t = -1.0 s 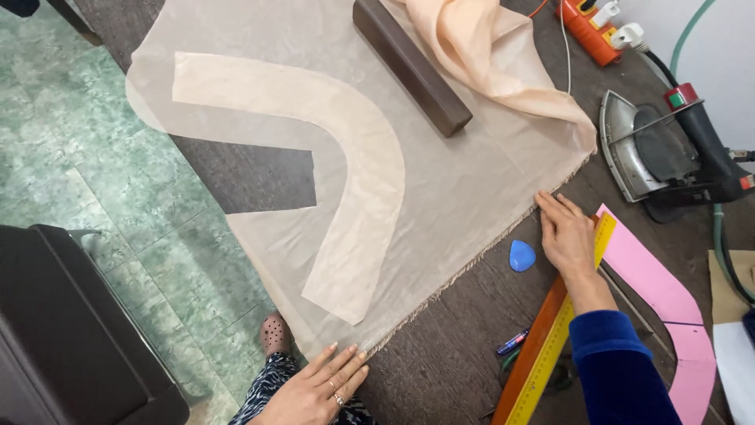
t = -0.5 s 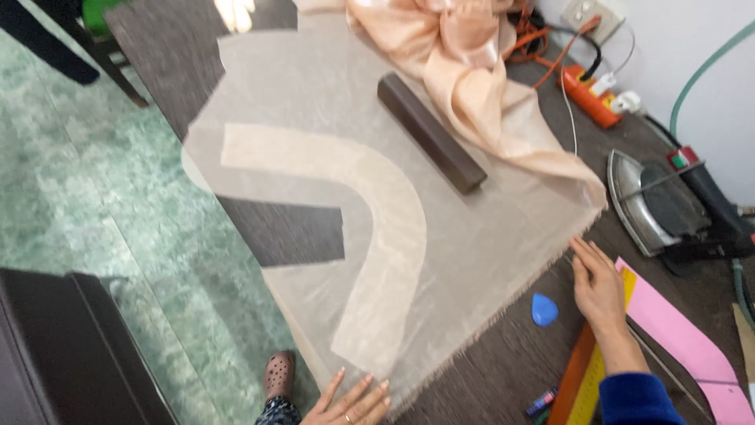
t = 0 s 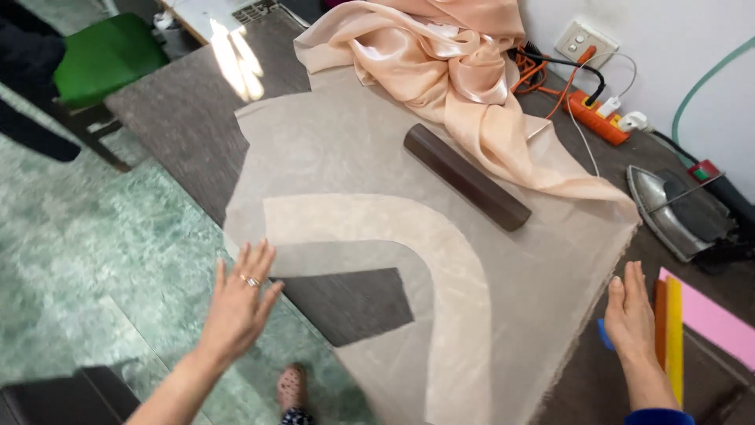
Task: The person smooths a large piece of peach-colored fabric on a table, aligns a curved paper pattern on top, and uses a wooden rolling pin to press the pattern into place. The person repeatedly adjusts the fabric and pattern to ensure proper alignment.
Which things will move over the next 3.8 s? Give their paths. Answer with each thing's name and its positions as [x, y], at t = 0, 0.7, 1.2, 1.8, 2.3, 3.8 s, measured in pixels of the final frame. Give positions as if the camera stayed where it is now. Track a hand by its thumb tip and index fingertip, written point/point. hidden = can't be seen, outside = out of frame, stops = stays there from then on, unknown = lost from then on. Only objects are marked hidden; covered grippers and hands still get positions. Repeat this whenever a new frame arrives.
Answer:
sheer peach fabric: [415, 203] [416, 195] [423, 195] [424, 193] [423, 188] [427, 182]
left hand: [281, 288]/[273, 248] [347, 170]/[351, 143] [374, 153]/[380, 132] [369, 141]/[381, 119] [369, 142]/[382, 119] [349, 117]/[356, 91]
right hand: [618, 282]/[631, 264] [577, 311]/[596, 297] [576, 299]/[595, 285] [558, 299]/[583, 295] stops

